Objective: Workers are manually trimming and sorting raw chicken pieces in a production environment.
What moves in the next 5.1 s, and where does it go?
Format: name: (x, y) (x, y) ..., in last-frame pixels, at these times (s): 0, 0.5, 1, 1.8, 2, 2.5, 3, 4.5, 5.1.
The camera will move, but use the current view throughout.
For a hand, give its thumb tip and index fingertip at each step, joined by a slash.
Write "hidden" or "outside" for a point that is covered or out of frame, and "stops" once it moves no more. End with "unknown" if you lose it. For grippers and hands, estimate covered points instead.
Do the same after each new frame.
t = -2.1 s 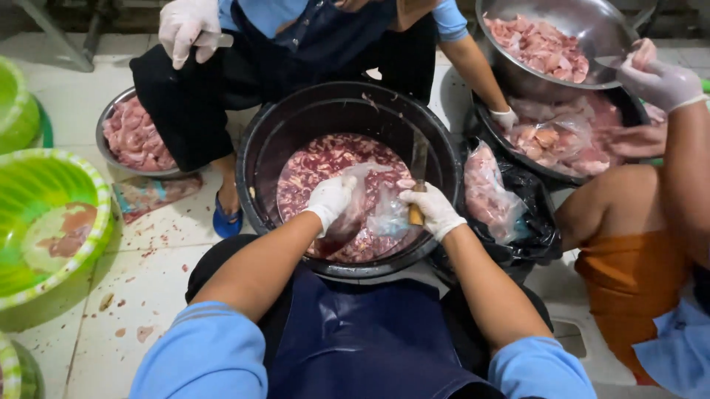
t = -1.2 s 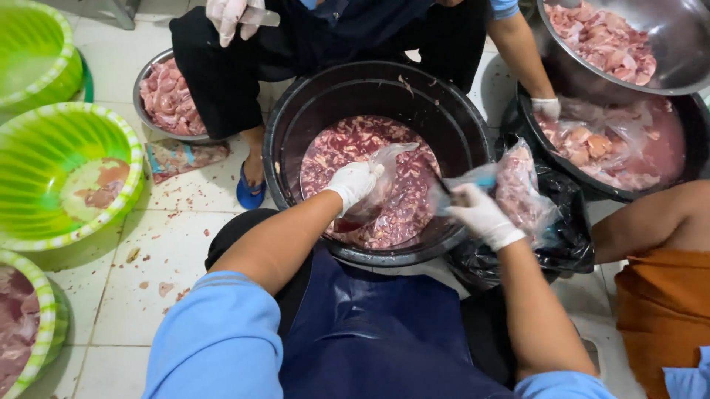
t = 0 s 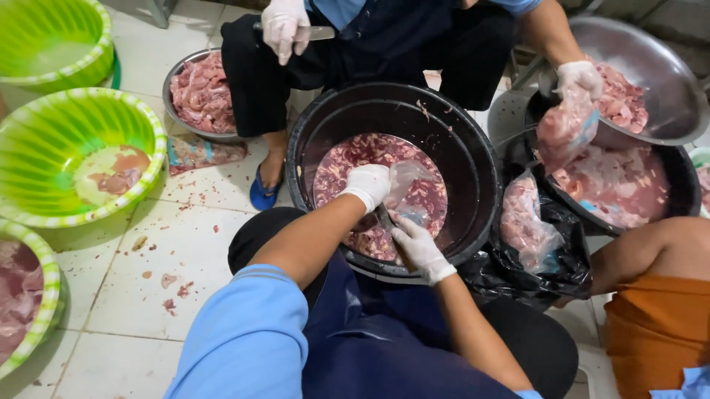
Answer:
wooden-handled knife: (390, 229) (412, 231) (407, 172) (469, 184) (470, 182) hidden hidden (428, 207) (428, 214)
clear plastic chicken bag: (394, 188) (380, 187) (376, 208) (424, 211) (416, 206) (429, 199) (440, 219) (395, 235) (406, 237)
left hand: (391, 176)/(383, 182) (389, 166)/(382, 175) (404, 180)/(395, 184) (431, 207)/(428, 211) (423, 188)/(425, 189) (443, 166)/(441, 167) (402, 182)/(428, 182) (394, 259)/(388, 216) (410, 243)/(413, 232)
right hand: (392, 227)/(389, 210) (417, 240)/(413, 227) (386, 195)/(405, 175) (441, 191)/(443, 189) (444, 189)/(452, 182) (453, 198)/(442, 201) (454, 191)/(445, 201) (408, 207)/(411, 211) (408, 219)/(414, 215)

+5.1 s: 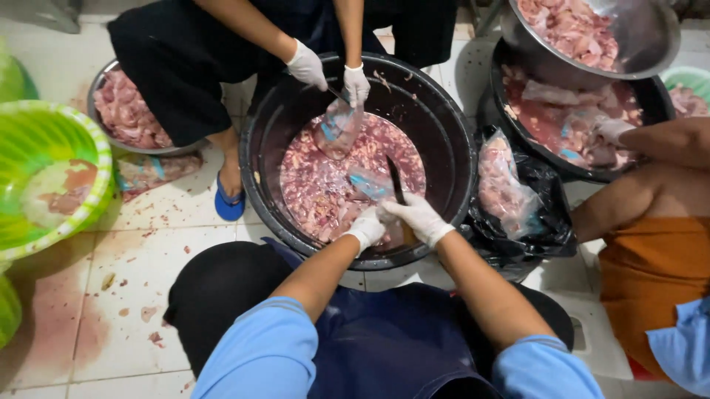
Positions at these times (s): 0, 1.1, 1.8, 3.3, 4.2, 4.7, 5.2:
wooden-handled knife: (398, 197) (556, 158) (696, 171) (369, 269) (386, 240) (378, 241) (379, 246)
clear plastic chicken bag: (383, 222) (406, 189) (512, 187) (497, 197) stops
plastic bag of pale chicken pieces: (504, 185) (512, 174) (601, 157) (350, 246) (341, 242) (338, 240) (346, 239)
left hand: (388, 227)/(390, 214) (406, 186)/(402, 187) (513, 195)/(500, 182) (358, 228)/(333, 236) (354, 223)/(344, 224) (345, 224)/(337, 234) (364, 224)/(354, 234)
right hand: (378, 206)/(385, 201) (550, 160)/(547, 171) (638, 160)/(667, 176) (353, 262)/(359, 272) (388, 264)/(390, 240) (388, 258)/(387, 242) (388, 256)/(381, 240)

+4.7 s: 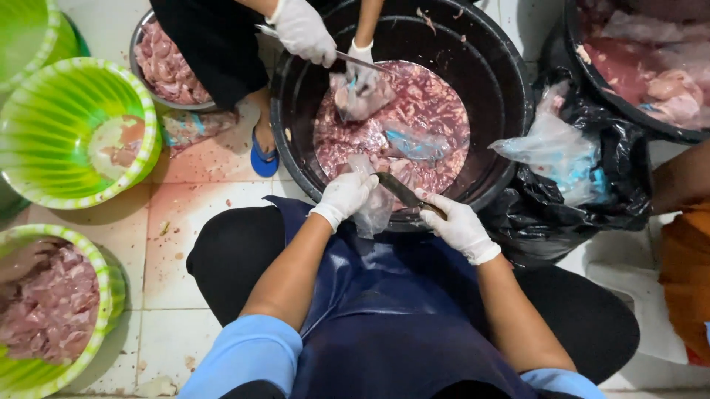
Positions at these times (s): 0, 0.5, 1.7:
wooden-handled knife: (408, 196) (409, 201) (428, 188)
left hand: (375, 178)/(367, 188) (395, 178)/(384, 188) (374, 178)/(363, 166)
right hand: (418, 214)/(418, 197) (418, 213)/(412, 195) (434, 209)/(435, 199)

